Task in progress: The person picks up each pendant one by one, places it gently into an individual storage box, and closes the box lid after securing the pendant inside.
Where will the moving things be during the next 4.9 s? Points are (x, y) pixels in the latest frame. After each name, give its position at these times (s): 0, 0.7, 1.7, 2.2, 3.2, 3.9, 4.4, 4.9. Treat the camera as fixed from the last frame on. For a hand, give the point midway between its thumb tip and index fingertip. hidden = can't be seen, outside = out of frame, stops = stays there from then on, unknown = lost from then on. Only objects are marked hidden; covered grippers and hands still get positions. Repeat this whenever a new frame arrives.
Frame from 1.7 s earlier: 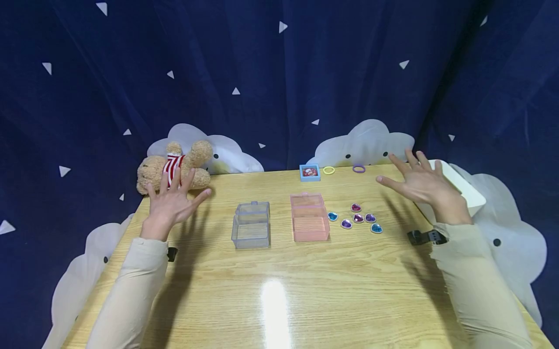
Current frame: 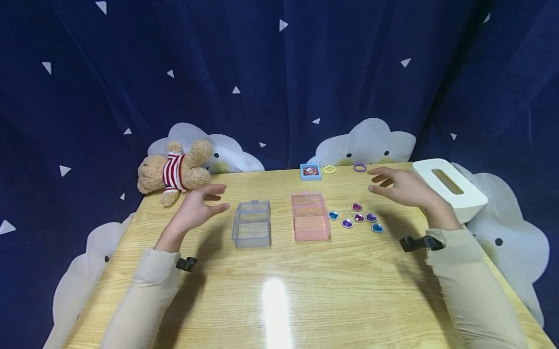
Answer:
blue heart pendant: (334, 215) (334, 215) (334, 215) (334, 215) (334, 215) (339, 208) (328, 206) (320, 214)
left hand: (230, 196) (253, 204) (296, 217) (301, 220) stops
right hand: (370, 180) (358, 197) (341, 209) (336, 213) (334, 216) (339, 210) (330, 208) (322, 215)

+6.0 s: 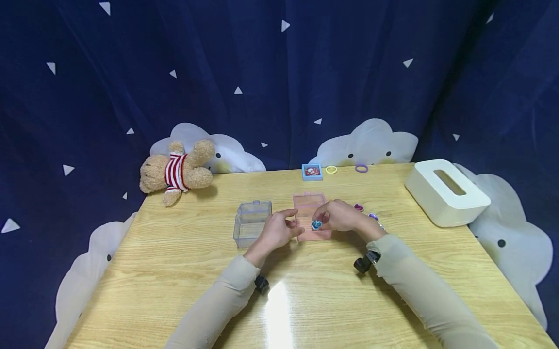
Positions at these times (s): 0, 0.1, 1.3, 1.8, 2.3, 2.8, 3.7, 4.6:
magenta heart pendant: (359, 207) (359, 207) (359, 207) (359, 207) (359, 207) (357, 207) (357, 203) (341, 201)
right hand: (318, 227) (318, 227) (328, 208) (345, 197) (356, 201) (358, 206) (357, 206) (341, 203)

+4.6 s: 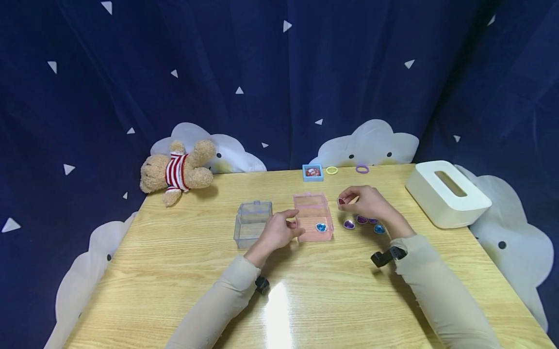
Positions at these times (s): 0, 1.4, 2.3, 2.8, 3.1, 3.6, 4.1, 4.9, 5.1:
magenta heart pendant: (341, 202) (315, 222) (312, 227) stops
right hand: (342, 204) (317, 224) (317, 226) (321, 217) (328, 210) (341, 212) (347, 222) stops

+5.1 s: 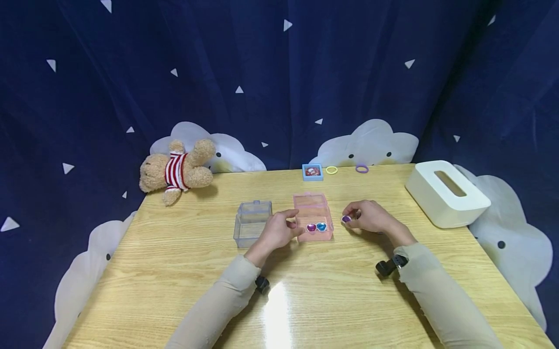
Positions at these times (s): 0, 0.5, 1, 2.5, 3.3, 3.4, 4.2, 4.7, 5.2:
purple heart pendant: (346, 219) (341, 210) (326, 211) (314, 224) stops
left hand: (304, 219) (304, 219) (304, 219) (303, 219) (296, 216) (295, 216) (256, 217) (240, 222) (242, 227)
right hand: (347, 220) (343, 212) (327, 213) (318, 222) (328, 208) (330, 207) (347, 203) (360, 212) (360, 218)

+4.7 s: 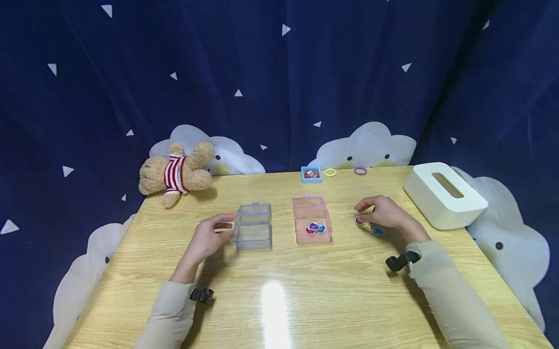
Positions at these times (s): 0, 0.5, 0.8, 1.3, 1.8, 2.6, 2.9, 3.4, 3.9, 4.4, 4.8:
magenta heart pendant: (360, 221) (360, 219) (359, 219) (357, 216) (343, 209) (309, 212) (296, 212) (278, 219) (264, 225) (258, 230) (256, 231)
right hand: (359, 213) (359, 219) (358, 221) (356, 217) (344, 210) (311, 215) (298, 214) (279, 220) (264, 227) (259, 233) (257, 233)

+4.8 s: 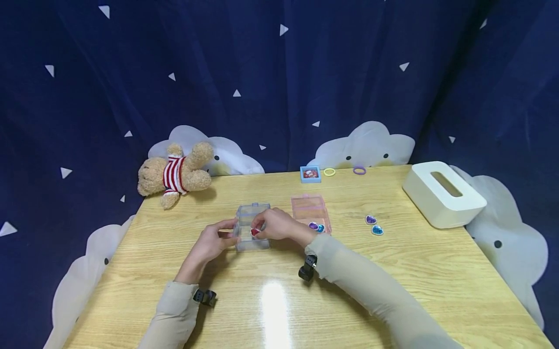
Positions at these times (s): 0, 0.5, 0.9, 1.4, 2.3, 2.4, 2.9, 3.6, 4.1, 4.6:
right hand: (256, 234) (257, 236) (258, 232) (266, 223) (314, 209) (319, 208) (346, 208) (368, 216) stops

